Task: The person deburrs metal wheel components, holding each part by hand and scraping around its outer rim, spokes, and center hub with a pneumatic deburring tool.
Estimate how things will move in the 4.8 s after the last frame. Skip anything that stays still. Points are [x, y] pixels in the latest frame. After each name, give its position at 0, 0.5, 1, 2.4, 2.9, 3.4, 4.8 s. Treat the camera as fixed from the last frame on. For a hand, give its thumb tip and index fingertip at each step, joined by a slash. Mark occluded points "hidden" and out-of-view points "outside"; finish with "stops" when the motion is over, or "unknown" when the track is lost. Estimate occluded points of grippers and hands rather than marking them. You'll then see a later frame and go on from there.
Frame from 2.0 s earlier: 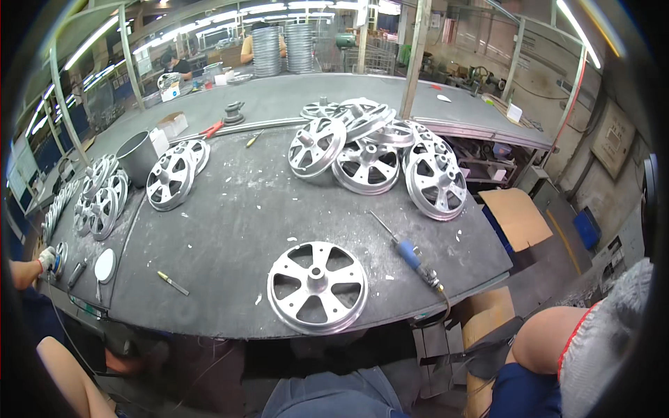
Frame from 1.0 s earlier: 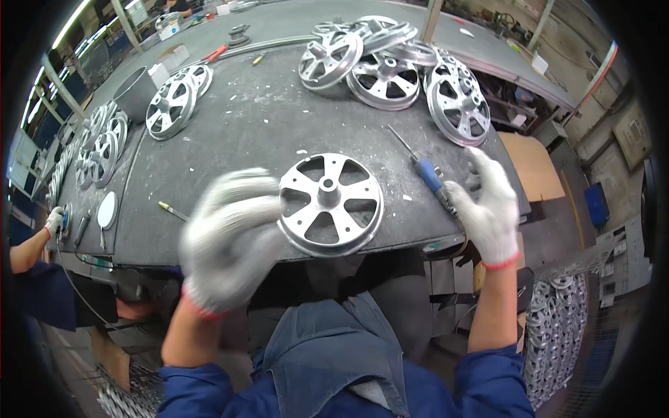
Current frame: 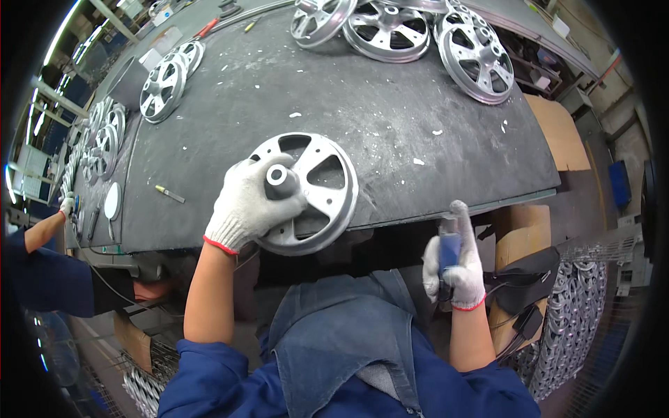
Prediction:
silver five-spoke metal wheel: [297, 193] [306, 201] [302, 202] [297, 237] [309, 221] [311, 226] [322, 218]
blue pneumatic deburring tool: [450, 251] [428, 258] [423, 267] [387, 268] [404, 270] [401, 271] [418, 267]
left hand: [298, 199]/[288, 166] [310, 174]/[288, 173] [312, 197]/[305, 163] [301, 226]/[289, 203] [314, 229]/[301, 192] [325, 229]/[303, 203] [341, 216]/[323, 184]
right hand: [437, 279]/[455, 195] [424, 286]/[423, 208] [401, 292]/[410, 226] [382, 280]/[372, 234] [394, 280]/[388, 233] [389, 275]/[388, 224] [395, 286]/[405, 226]

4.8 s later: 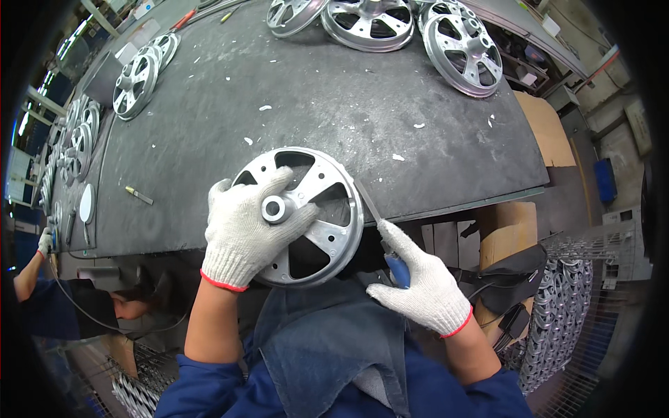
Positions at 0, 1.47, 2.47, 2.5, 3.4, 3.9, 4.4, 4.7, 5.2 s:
blue pneumatic deburring tool: [398, 269] [412, 261] [394, 269] [395, 269] [396, 259] [411, 254] [394, 275] [393, 273] [391, 278]
left hand: [312, 217]/[292, 181] [306, 196]/[282, 172] [298, 218]/[300, 180] [298, 218]/[299, 181] [294, 222]/[300, 186] [301, 214]/[299, 181] [307, 225]/[305, 172] stops
right hand: [374, 290]/[383, 224] [386, 281]/[403, 218] [392, 271]/[381, 227] [394, 271]/[382, 228] [394, 267]/[374, 226] [384, 272]/[398, 208] [383, 280]/[380, 230] [382, 278]/[379, 229] [380, 284]/[381, 235]

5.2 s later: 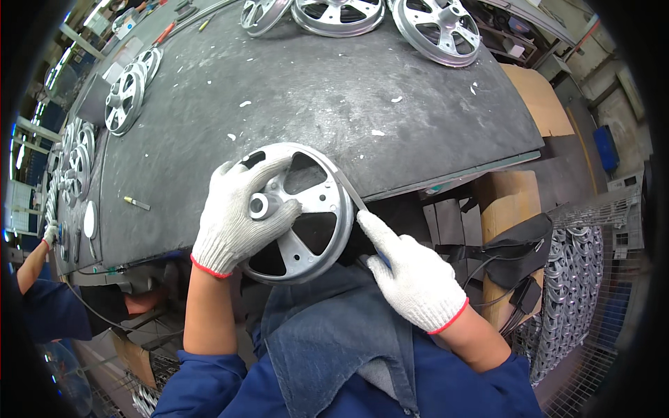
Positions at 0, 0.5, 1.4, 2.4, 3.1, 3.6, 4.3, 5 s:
blue pneumatic deburring tool: [385, 258] [409, 231] [387, 248] [381, 261] [382, 261] [379, 265] [389, 257] [395, 259]
left hand: [288, 210]/[286, 163] [284, 196]/[274, 160] [286, 206]/[282, 179] [283, 209]/[278, 182] [282, 210]/[277, 182] [281, 217]/[278, 188] [284, 213]/[284, 186] [292, 213]/[289, 190]
right hand: [374, 265]/[369, 215] [387, 258]/[387, 189] [375, 262]/[367, 210] [376, 264]/[362, 215] [368, 270]/[363, 214] [373, 273]/[361, 222] [377, 270]/[367, 219] [380, 266]/[370, 214]

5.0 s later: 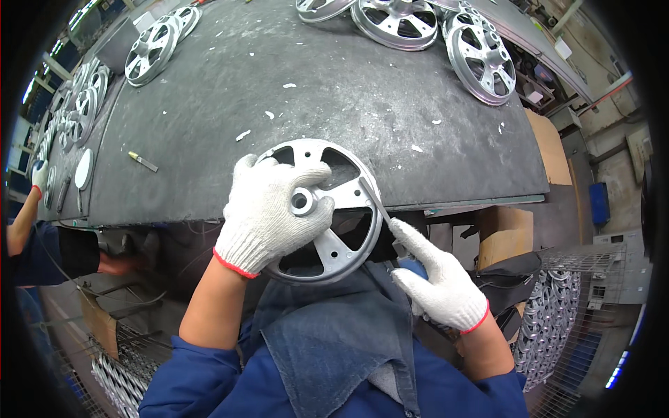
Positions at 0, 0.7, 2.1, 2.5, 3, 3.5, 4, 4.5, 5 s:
blue pneumatic deburring tool: [413, 270] [404, 273] [407, 256] [409, 273] [414, 240] [409, 258] [403, 252] [400, 266] [403, 262]
left hand: [321, 207]/[320, 183] [321, 206]/[320, 187] [319, 206]/[316, 180] [333, 221]/[314, 183] [325, 205]/[314, 184] [314, 210]/[304, 189] [316, 210]/[316, 163] stops
right hand: [398, 274]/[395, 223] [396, 273]/[389, 226] [385, 264]/[398, 211] [396, 275]/[398, 227] [394, 260]/[404, 202] [394, 265]/[393, 215] [393, 267]/[388, 228] [395, 266]/[389, 220] [390, 268]/[387, 218]

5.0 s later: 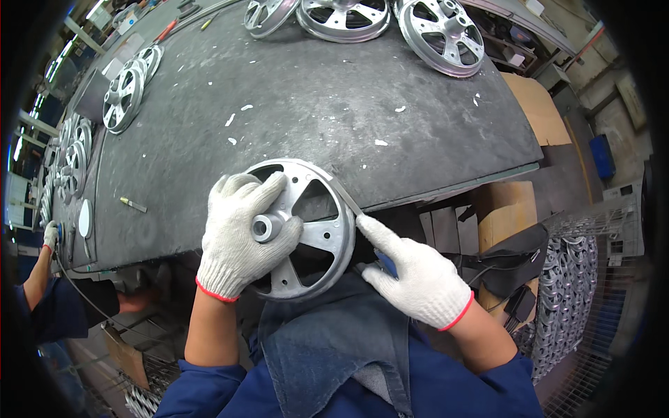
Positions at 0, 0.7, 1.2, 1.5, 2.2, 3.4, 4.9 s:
silver five-spoke metal wheel: [290, 230] [293, 238] [281, 227] [277, 228] [282, 222] [274, 156] [332, 126]
blue pneumatic deburring tool: [387, 262] [386, 280] [390, 253] [376, 268] [391, 265] [394, 234] [422, 170]
left hand: [288, 226]/[281, 180] [293, 236]/[277, 189] [276, 226]/[274, 179] [272, 224]/[278, 181] [276, 213]/[268, 182] [238, 149]/[244, 106] [373, 115]/[388, 94]
right hand: [374, 271]/[364, 220] [379, 285]/[370, 237] [369, 268]/[377, 202] [361, 277]/[356, 216] [368, 281]/[376, 213] [370, 255]/[380, 192] [406, 136]/[419, 102]

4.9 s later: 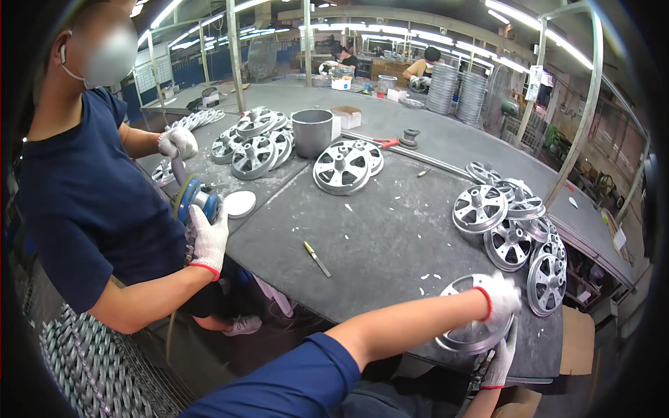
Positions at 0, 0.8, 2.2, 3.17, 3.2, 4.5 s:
silver five-spoke metal wheel: [473, 316] [455, 328] [455, 328] [455, 328] [455, 328] [453, 312]
blue pneumatic deburring tool: [487, 361] [509, 354] [507, 354] [509, 338] [510, 341] [465, 383]
left hand: [491, 319]/[503, 311] [374, 364]/[370, 349] [399, 365]/[398, 358] [458, 411]/[462, 406] [457, 417]/[461, 410] [468, 265]/[483, 256]
right hand: [493, 337]/[509, 319] [522, 333]/[535, 321] [517, 336]/[532, 321] [508, 336]/[523, 318] [508, 337]/[523, 318] [448, 382]/[471, 351]

